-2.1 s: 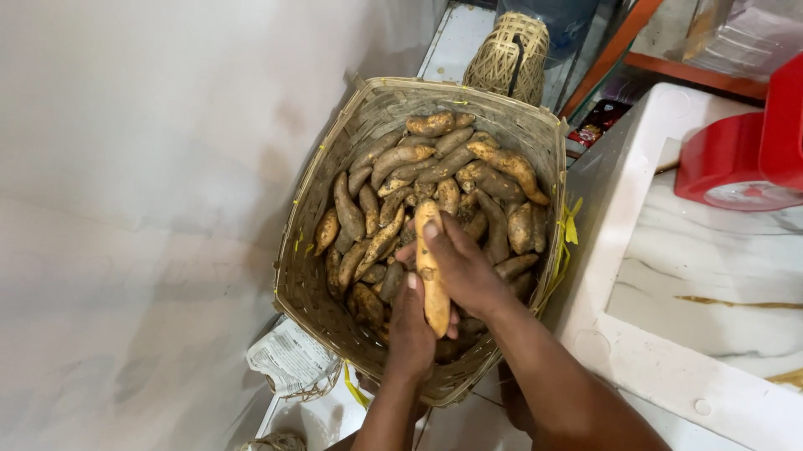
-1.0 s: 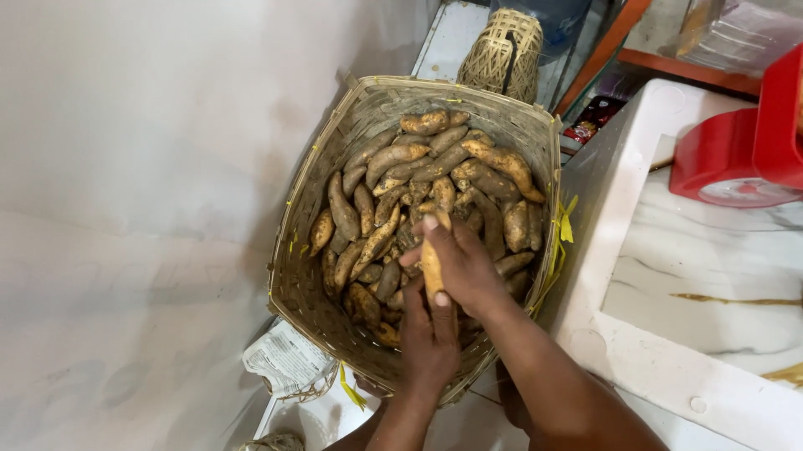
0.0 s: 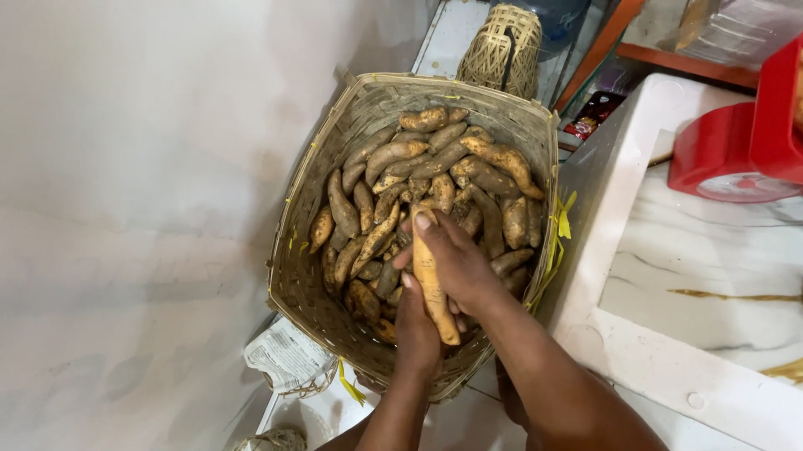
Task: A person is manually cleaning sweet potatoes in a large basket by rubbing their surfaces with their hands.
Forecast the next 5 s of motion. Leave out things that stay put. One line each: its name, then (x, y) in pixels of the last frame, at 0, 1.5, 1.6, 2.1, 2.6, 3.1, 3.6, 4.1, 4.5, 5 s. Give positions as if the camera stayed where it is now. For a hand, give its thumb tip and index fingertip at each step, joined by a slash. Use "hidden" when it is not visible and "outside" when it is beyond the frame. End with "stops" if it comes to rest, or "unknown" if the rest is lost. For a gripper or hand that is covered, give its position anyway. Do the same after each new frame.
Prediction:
long pale orange sweet potato: (429, 276) (404, 244) (416, 251) (416, 251) (418, 268) (426, 262) (431, 257) (435, 268) (437, 287) (425, 256)
left hand: (405, 278)/(452, 293) (402, 275)/(416, 263) (421, 288)/(430, 273) (417, 279)/(426, 263) (400, 275)/(422, 263) (414, 275)/(435, 279) (426, 280)/(439, 287) (441, 300)/(451, 305) (417, 300)/(440, 268) (438, 288)/(405, 270)
right hand: (421, 218)/(403, 231) (395, 245)/(388, 239) (403, 239)/(391, 237) (410, 233)/(392, 232) (409, 235)/(397, 246) (427, 218)/(408, 239) (417, 226)/(415, 226) (409, 254)/(416, 247) (417, 260)/(402, 278) (408, 236)/(405, 243)

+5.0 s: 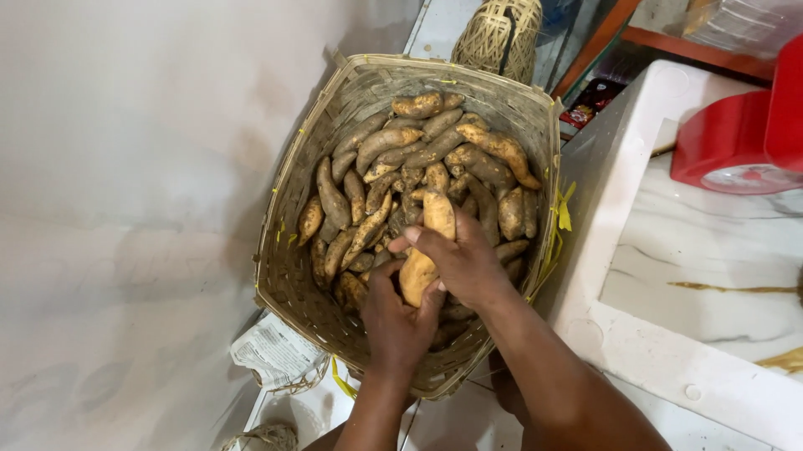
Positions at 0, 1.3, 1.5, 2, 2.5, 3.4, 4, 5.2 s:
long pale orange sweet potato: (427, 251) (436, 292) (428, 297) (428, 265) (367, 231) (360, 241) (363, 241) (361, 256)
left hand: (440, 284)/(404, 264) (456, 348)/(465, 331) (461, 336)/(461, 329) (451, 309)/(438, 278) (334, 234)/(317, 223) (400, 243)/(368, 219) (378, 227)/(368, 214) (298, 220)/(336, 223)
right hand: (409, 230)/(405, 236) (408, 277)/(407, 275) (398, 278)/(401, 274) (398, 237)/(404, 242) (403, 240)/(389, 224) (393, 310)/(402, 299) (387, 319)/(398, 307) (388, 325)/(391, 307)

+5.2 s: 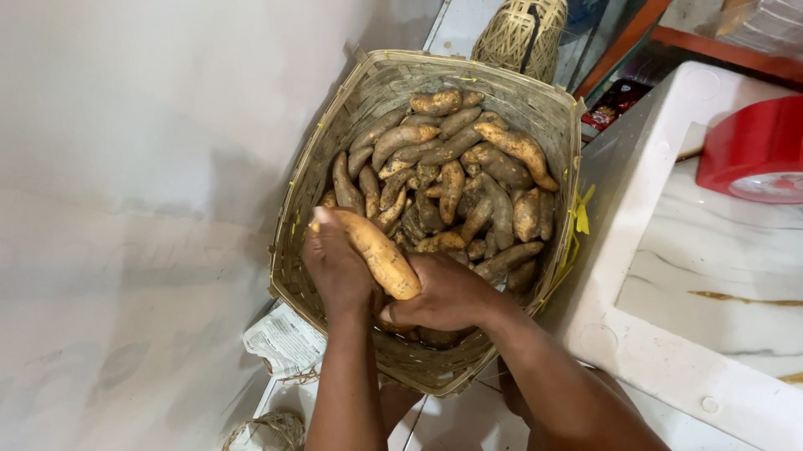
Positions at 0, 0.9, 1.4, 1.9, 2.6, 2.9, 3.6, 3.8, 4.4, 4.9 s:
long pale orange sweet potato: (374, 251) (384, 248) (395, 243) (397, 239) (385, 240) (390, 236) (372, 257) (377, 280) (363, 252) (372, 281)
left hand: (313, 213)/(351, 217) (397, 242)/(357, 203) (375, 219)/(365, 210) (409, 244)/(366, 198) (354, 205)/(365, 199) (433, 247)/(373, 189) (334, 203)/(350, 212) (329, 261)/(342, 240) (345, 206)/(325, 219) (309, 240)/(333, 245)
right hand: (399, 320)/(402, 302) (410, 302)/(395, 293) (418, 296)/(403, 288) (419, 288)/(400, 283) (407, 306)/(395, 294) (418, 295)/(404, 287) (403, 314)/(397, 300) (409, 335)/(405, 326) (394, 290)/(396, 260) (406, 329)/(397, 325)

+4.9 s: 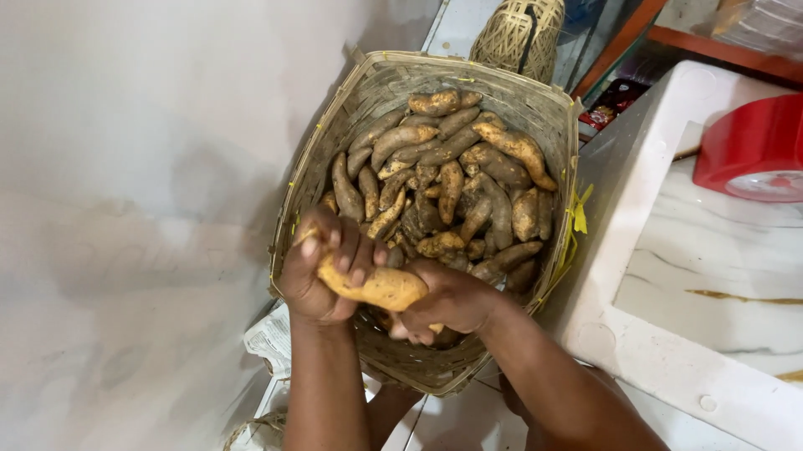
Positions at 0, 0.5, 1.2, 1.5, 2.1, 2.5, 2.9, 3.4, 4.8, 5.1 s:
long pale orange sweet potato: (370, 282) (373, 228) (371, 238) (363, 237) (375, 282) (367, 219) (352, 230) (430, 250) (454, 259) (475, 316)
left hand: (308, 242)/(331, 247) (405, 224)/(380, 211) (387, 212)/(371, 211) (385, 211)/(375, 210) (437, 337)/(437, 297) (402, 204)/(392, 206) (344, 198)/(358, 207) (404, 241)/(448, 267) (471, 287)/(450, 252) (497, 367)/(507, 354)
right hand: (404, 330)/(396, 325) (403, 286)/(404, 268) (404, 283)/(398, 258) (404, 301)/(401, 296) (422, 354)/(410, 343) (404, 286)/(417, 277) (426, 218)/(422, 225) (409, 223)/(416, 225) (440, 207)/(442, 228) (478, 277)/(477, 288)

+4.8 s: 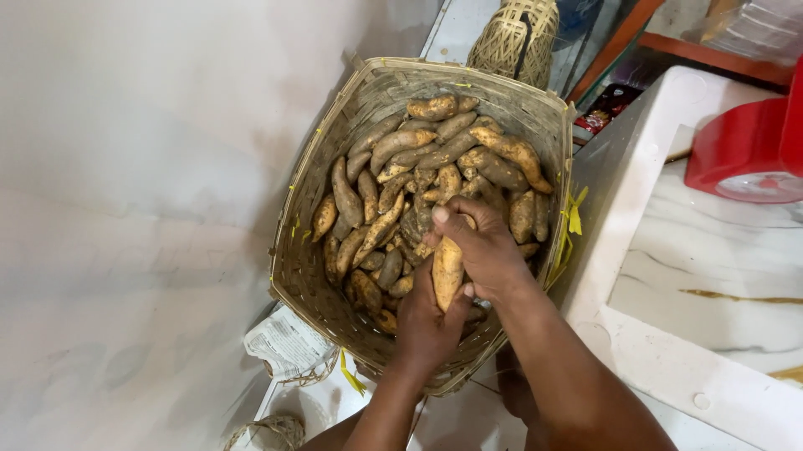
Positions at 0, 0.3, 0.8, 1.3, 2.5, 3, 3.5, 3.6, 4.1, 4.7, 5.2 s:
long pale orange sweet potato: (449, 261) (469, 317) (436, 279) (413, 314) (473, 381) outside outside (474, 432) outside outside outside
left hand: (466, 288)/(446, 255) (491, 367)/(501, 354) (422, 300)/(403, 281) (320, 249)/(315, 263) outside/(347, 413) outside outside outside/(413, 433) outside/(397, 428) outside/(401, 420) outside/(406, 426)
right hand: (435, 210)/(438, 230) (470, 277)/(470, 288) (448, 281)/(427, 259) (455, 336)/(470, 343) (483, 420)/(500, 397) outside outside outside/(519, 444) outside outside outside

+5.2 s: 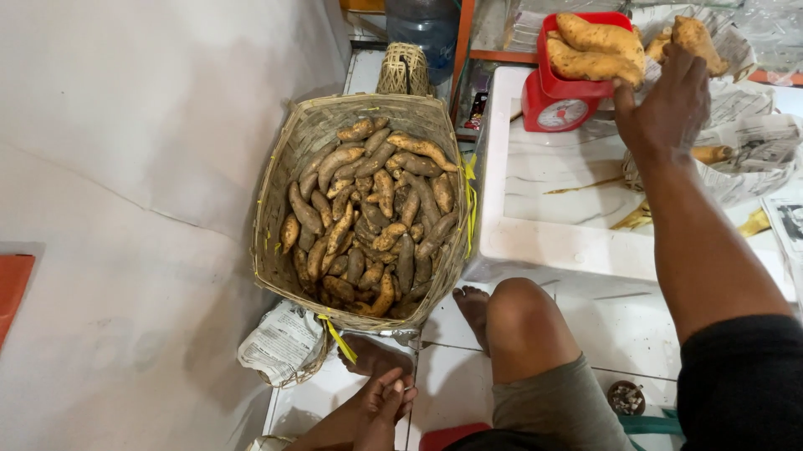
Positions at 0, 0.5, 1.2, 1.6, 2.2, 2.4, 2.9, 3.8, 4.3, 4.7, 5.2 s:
left hand: (399, 384)/(397, 370) (397, 380)/(396, 369) (414, 315)/(400, 290) (426, 333)/(410, 311) (466, 308)/(449, 279) (477, 296)/(463, 269) (482, 294)/(467, 268) (486, 292)/(470, 275) (446, 235)/(448, 226) (416, 221)/(416, 215) (403, 220)/(404, 213)
right hand: (619, 83)/(667, 50) (544, 235)/(563, 216) (545, 235)/(561, 217) (544, 238)/(560, 219) (550, 241)/(559, 215) (551, 241)/(554, 214) (558, 244)/(556, 214) (553, 240)/(550, 214) (477, 170)/(476, 165) (379, 234)/(372, 224) (361, 276)/(351, 252)

